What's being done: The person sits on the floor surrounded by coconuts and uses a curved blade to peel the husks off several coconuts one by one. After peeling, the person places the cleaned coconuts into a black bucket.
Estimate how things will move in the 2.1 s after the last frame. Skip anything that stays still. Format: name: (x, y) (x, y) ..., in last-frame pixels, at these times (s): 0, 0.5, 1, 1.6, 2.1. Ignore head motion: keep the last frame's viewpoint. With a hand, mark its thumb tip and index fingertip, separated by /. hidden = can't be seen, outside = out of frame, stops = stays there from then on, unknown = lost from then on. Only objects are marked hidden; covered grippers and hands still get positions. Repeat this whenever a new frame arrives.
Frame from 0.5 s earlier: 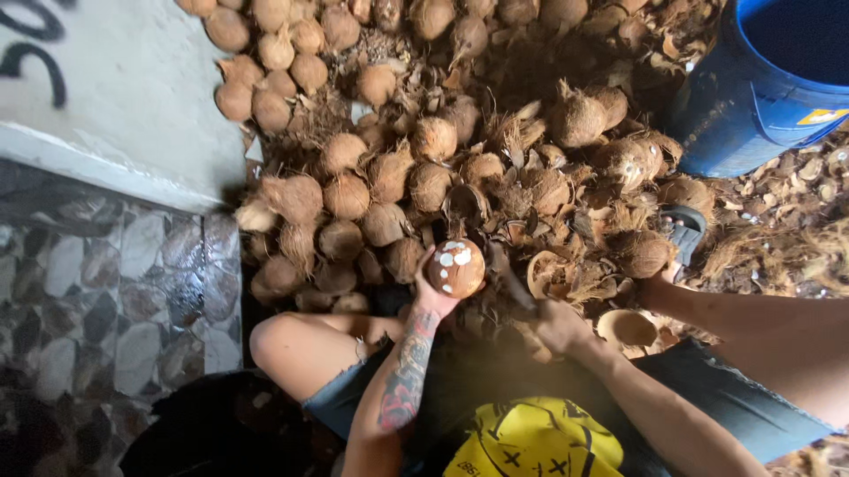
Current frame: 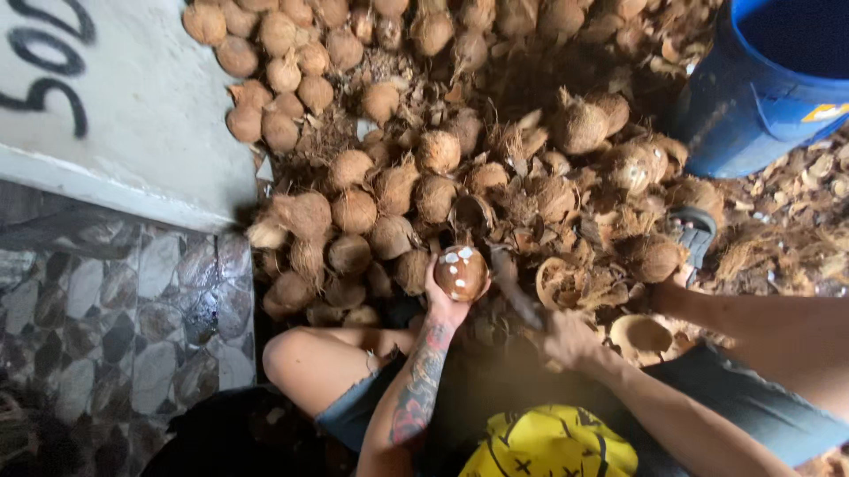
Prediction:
curved blade: (516, 291) (529, 278) (510, 309) (531, 281) (513, 194)
left hand: (436, 252)/(456, 254) (418, 251)/(452, 243) (449, 255)/(469, 264) (449, 255)/(467, 263) (444, 259)/(457, 267)
right hand: (534, 338)/(534, 327) (536, 337)/(541, 324) (541, 349)/(538, 330) (530, 334)/(550, 325) (524, 237)/(534, 220)

